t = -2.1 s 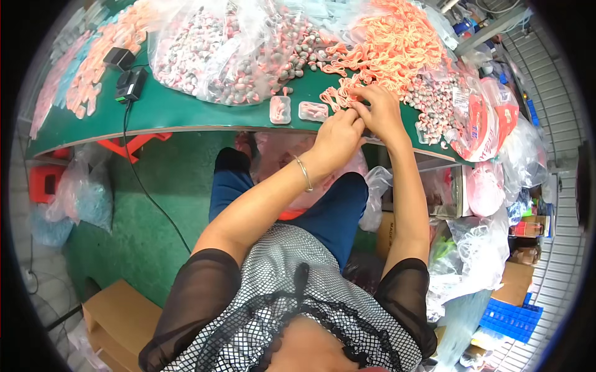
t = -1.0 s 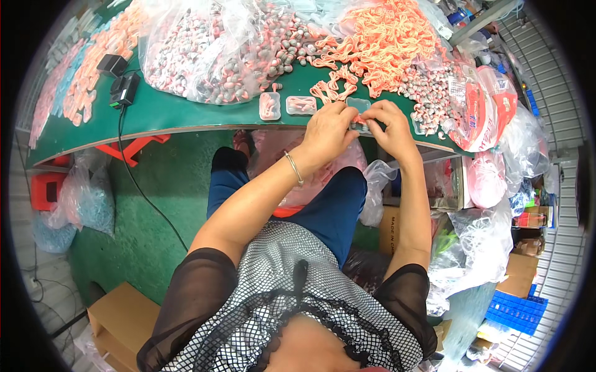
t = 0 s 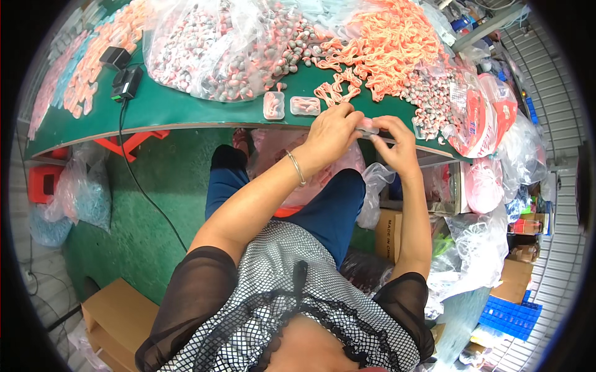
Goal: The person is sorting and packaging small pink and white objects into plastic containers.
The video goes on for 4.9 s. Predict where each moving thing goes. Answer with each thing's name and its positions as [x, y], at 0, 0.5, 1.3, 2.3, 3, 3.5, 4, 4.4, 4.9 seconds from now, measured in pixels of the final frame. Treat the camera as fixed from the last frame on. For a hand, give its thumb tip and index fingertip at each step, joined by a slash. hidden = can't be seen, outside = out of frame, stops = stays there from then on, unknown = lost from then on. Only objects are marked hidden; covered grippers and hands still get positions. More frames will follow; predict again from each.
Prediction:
clear hinged plastic case: [367, 126] [364, 126] [316, 109] [310, 103] stops
clear hinged plastic case: hidden hidden hidden [383, 111] [377, 127] [373, 117] [367, 116] stops
left hand: [357, 135]/[361, 114] [355, 134]/[352, 123] [316, 117]/[311, 95] [318, 85]/[320, 75] [307, 61]/[311, 57] [305, 63]/[305, 59] [307, 56]/[311, 53] [357, 123]/[358, 117] [365, 128]/[367, 119]
right hand: [375, 135]/[376, 124] [363, 133]/[365, 119] [336, 40]/[341, 35] [376, 126]/[384, 120] [389, 131]/[389, 127] [367, 127]/[380, 135] [419, 119]/[418, 115] [394, 115]/[398, 114] [382, 122]/[384, 118]

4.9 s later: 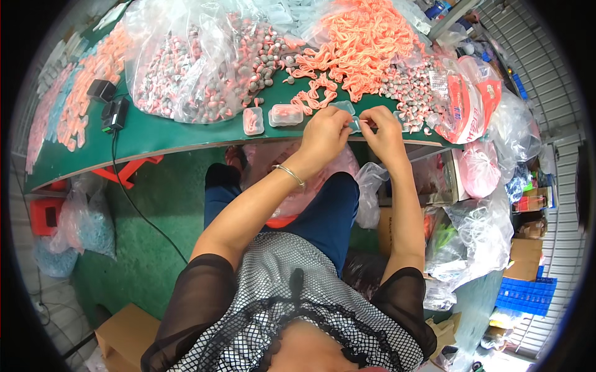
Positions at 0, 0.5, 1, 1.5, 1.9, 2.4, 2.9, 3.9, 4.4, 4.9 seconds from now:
clear hinged plastic case: [287, 113] [287, 113] [287, 113] [287, 113] [287, 113] [287, 113] [287, 113] [273, 133] hidden hidden
clear hinged plastic case: [348, 116] [347, 116] [347, 126] [345, 121] [343, 120] [348, 122] [353, 127] [287, 135] hidden hidden
coiled orange cord: hidden [329, 94] [327, 101] [350, 119] [347, 128] [349, 126] hidden hidden hidden hidden
left hand: [347, 130]/[347, 122] [346, 135]/[345, 119] [344, 141]/[342, 126] [342, 141]/[341, 119] [342, 141]/[341, 123] [342, 141]/[339, 124] [346, 134]/[343, 120] [267, 141]/[266, 120] [292, 189]/[286, 193] [303, 183]/[307, 178]
right hand: [363, 122]/[364, 117] [355, 123]/[353, 118] [333, 99]/[331, 95] [358, 121]/[358, 116] [353, 130]/[351, 123] [356, 110]/[352, 102] [353, 134]/[353, 119] [293, 144]/[279, 119] [294, 184]/[301, 177] [304, 187]/[300, 179]

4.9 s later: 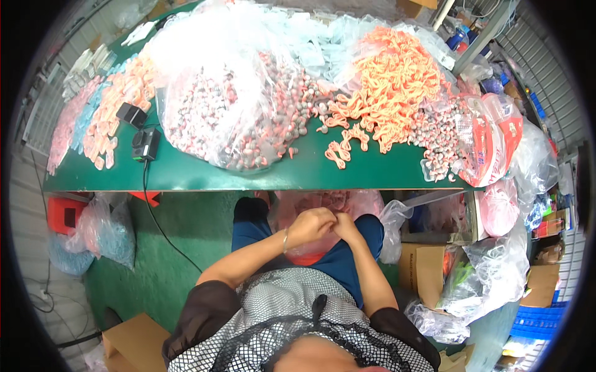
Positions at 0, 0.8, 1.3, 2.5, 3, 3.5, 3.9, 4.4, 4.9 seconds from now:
clear hinged plastic case: hidden hidden hidden hidden [339, 107] [366, 169] stops
bunch of empty clear cases: hidden hidden [295, 17] [323, 80] [326, 96] [346, 92] stops
left hand: [330, 226]/[335, 221] [376, 218]/[374, 218] [373, 214]/[374, 210] [369, 202]/[370, 201] [296, 164]/[295, 152] [298, 162]/[303, 158] [313, 167]/[313, 161] [318, 166]/[316, 161] [328, 169]/[325, 163]
right hand: [330, 224]/[327, 217] [319, 31]/[323, 26] [287, 31]/[292, 28] [326, 82]/[322, 64] [339, 109]/[337, 89] [384, 172]/[372, 157] [384, 179]/[380, 170] [352, 175]/[365, 172] [435, 163]/[433, 156]

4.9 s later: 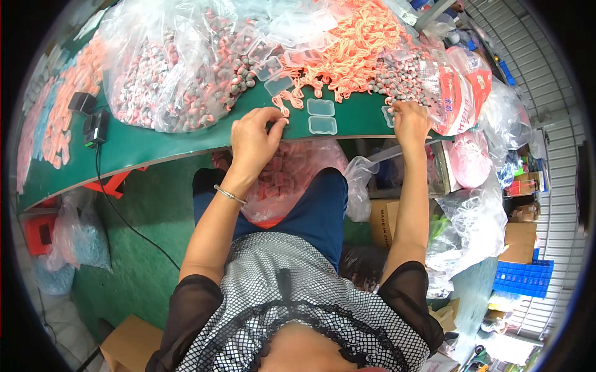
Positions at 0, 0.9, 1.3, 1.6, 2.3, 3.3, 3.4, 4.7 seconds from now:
clear hinged plastic case: [321, 116] [324, 115] [321, 116] [320, 119] [319, 118] [320, 127] [320, 128] [256, 129]
clear hinged plastic case: [274, 77] [274, 77] [274, 77] [274, 77] [274, 77] [274, 77] [274, 77] [286, 78]
coiled orange cord: hidden hidden [318, 88] [321, 88] [321, 120] [320, 123] [321, 123] hidden
left hand: [282, 121]/[278, 115] [322, 123]/[317, 118] [317, 135]/[315, 116] [315, 138]/[314, 119] [316, 138]/[314, 116] [316, 137]/[315, 109] [316, 137]/[315, 111] [269, 116]/[266, 107]
right hand: [398, 112]/[396, 105] [334, 123]/[334, 120] [335, 118]/[331, 110] [320, 94]/[328, 90] [335, 119]/[333, 113] [335, 122]/[336, 113] [333, 129]/[333, 119] [308, 87]/[307, 76]

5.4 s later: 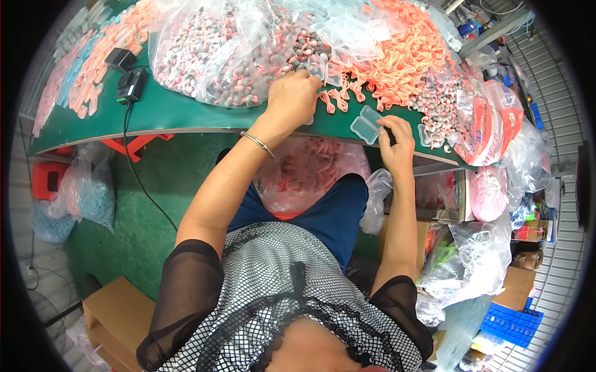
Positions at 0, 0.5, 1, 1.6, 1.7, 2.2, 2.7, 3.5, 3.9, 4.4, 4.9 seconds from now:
coiled orange cord: hidden hidden hidden hidden hidden hidden hidden hidden [384, 103] [386, 113] [365, 125]
left hand: [312, 94]/[315, 87] [306, 74]/[309, 66] [312, 73]/[318, 65] [307, 74]/[309, 73] [308, 75]/[310, 75] [305, 72]/[312, 67] [314, 71]/[318, 63] [360, 131]/[364, 125] [359, 139]/[364, 123] [356, 140]/[360, 121] [355, 139]/[362, 113]
right hand: [381, 130]/[381, 122] [374, 137]/[375, 120] [371, 135]/[374, 121] [376, 138]/[378, 125] [387, 138]/[389, 125] [431, 132]/[432, 127] [432, 126]/[432, 119] [372, 132]/[376, 129] [386, 114]/[388, 112] [390, 115]/[391, 114] [377, 129]/[375, 124]

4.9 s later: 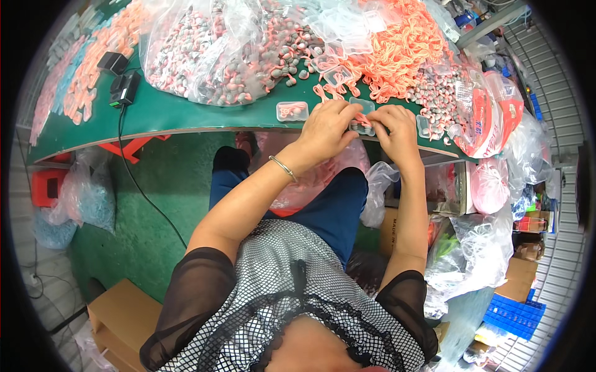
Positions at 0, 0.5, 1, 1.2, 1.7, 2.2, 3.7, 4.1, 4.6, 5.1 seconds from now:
clear hinged plastic case: [364, 117] [363, 117] [366, 118] [365, 121] [368, 126] [342, 121] [334, 121] stops
clear hinged plastic case: [337, 74] [337, 74] [337, 74] [337, 74] [337, 74] [334, 76] [369, 115] stops
clear hinged plastic case: [423, 126] [423, 126] [423, 126] [423, 126] [423, 126] [423, 126] [423, 126] [418, 112] [417, 107] [408, 107]
coiled orange cord: [362, 119] [366, 121] [365, 121] [365, 121] [354, 121] [344, 121] [334, 119] stops
left hand: [353, 134]/[359, 107] [352, 134]/[355, 116] [354, 134]/[359, 105] [354, 132]/[360, 98] [359, 129]/[357, 117] [333, 130]/[334, 120] [306, 85]/[307, 82] [307, 87]/[307, 85] [305, 84]/[305, 82] [306, 84]/[303, 81]
right hand: [374, 123]/[373, 118] [377, 112]/[373, 104] [374, 112]/[377, 101] [379, 117]/[381, 110] [367, 132]/[371, 118] [348, 91]/[348, 82] [425, 128]/[427, 125] [415, 117]/[419, 117] [434, 106]/[428, 103] [425, 106]/[419, 105]

